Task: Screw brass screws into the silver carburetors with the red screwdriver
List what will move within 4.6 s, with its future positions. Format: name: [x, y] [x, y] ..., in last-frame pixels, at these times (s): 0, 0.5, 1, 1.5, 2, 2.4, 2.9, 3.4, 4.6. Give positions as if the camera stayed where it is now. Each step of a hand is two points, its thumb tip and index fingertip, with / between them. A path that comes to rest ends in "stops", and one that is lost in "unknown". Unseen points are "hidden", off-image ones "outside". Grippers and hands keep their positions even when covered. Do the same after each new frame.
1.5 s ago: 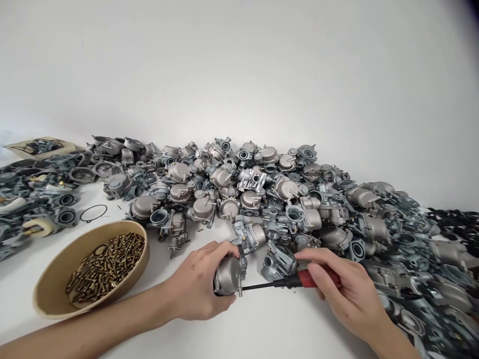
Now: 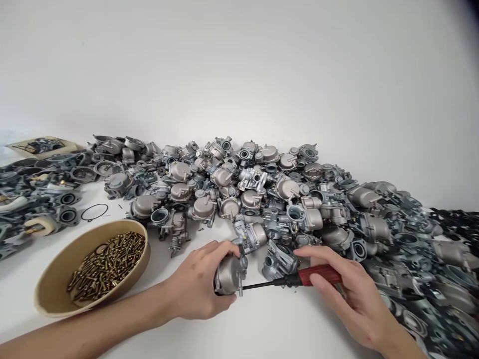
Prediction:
right hand: [308, 267]/[294, 254] [308, 268]/[294, 256] [311, 269]/[298, 247] [306, 268]/[297, 249] [311, 275]/[296, 258] [304, 268]/[299, 246] [305, 261]/[295, 247] [312, 273]/[298, 251] [321, 270]/[299, 251]

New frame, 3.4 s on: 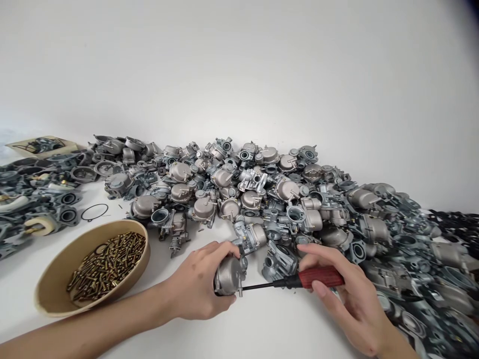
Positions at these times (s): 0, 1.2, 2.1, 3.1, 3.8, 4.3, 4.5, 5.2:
right hand: [312, 273]/[298, 251] [320, 271]/[299, 251] [312, 257]/[298, 241] [318, 268]/[301, 247] [306, 271]/[300, 256] [304, 272]/[297, 264] [305, 275]/[296, 257] [307, 274]/[296, 256]

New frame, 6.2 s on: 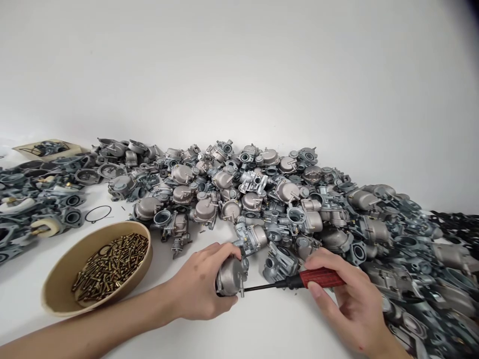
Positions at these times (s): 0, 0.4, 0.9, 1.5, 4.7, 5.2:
silver carburetor: [231, 275] [230, 275] [230, 275] [230, 275] [251, 312] [251, 312]
red screwdriver: [300, 279] [299, 279] [305, 280] [307, 276] [335, 282] [353, 277]
left hand: [230, 297]/[238, 263] [230, 297]/[238, 263] [230, 296]/[238, 263] [229, 295]/[238, 263] [117, 234]/[131, 234] [285, 288]/[273, 288]
right hand: [311, 276]/[306, 271] [309, 277]/[306, 272] [317, 275]/[316, 276] [316, 275]/[317, 279] [340, 280]/[340, 284] [361, 274]/[364, 280]

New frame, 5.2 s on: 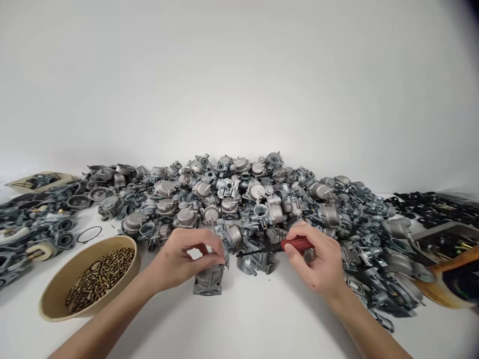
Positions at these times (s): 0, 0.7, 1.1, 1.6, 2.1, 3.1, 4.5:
red screwdriver: [284, 245] [279, 244] [279, 245] [277, 247] [290, 249] [280, 256] [292, 266]
brass screw: [227, 265] hidden hidden hidden hidden hidden [215, 268]
left hand: [227, 257]/[223, 261] [203, 257]/[217, 271] [208, 266]/[233, 267] [214, 271]/[236, 273] [216, 272]/[233, 270] [217, 279]/[227, 274] [210, 263]/[209, 260]
right hand: [289, 242]/[290, 245] [285, 240]/[285, 243] [286, 242]/[286, 244] [283, 244]/[283, 245] [298, 242]/[297, 242] [290, 248]/[289, 248] [310, 267]/[310, 263]

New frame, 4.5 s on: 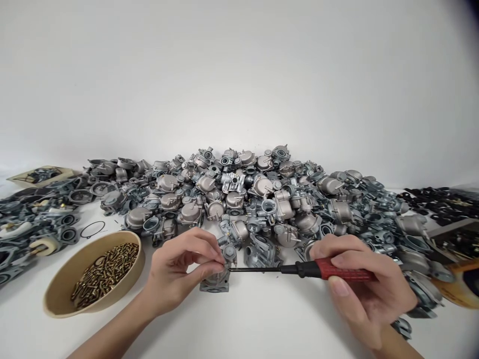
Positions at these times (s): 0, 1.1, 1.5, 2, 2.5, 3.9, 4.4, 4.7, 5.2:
red screwdriver: [313, 269] [304, 257] [304, 250] [305, 230] [306, 231] [285, 242] [284, 244] [283, 244] [281, 243]
brass screw: [226, 269] [222, 255] [221, 248] [237, 246] [246, 273] [232, 274] [232, 274] stops
left hand: [220, 264]/[220, 260] [220, 250]/[211, 246] [217, 246]/[211, 241] [220, 312]/[230, 248] [218, 289]/[232, 260] [224, 289]/[224, 263] stops
right hand: [334, 270]/[336, 267] [312, 265]/[318, 257] [314, 257]/[317, 249] [326, 228]/[329, 215] [321, 226]/[326, 202] [300, 237]/[306, 213] [301, 246]/[311, 216] stops

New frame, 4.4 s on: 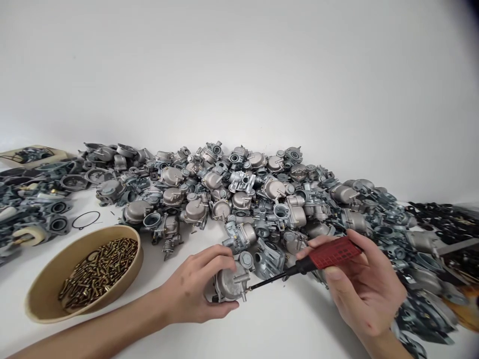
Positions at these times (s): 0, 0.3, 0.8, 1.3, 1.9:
red screwdriver: [310, 261] [310, 261] [309, 261] [309, 263] [290, 257]
right hand: [328, 264]/[348, 234] [332, 265]/[353, 236] [330, 264]/[351, 238] [330, 268]/[350, 241] [295, 253]/[303, 239]

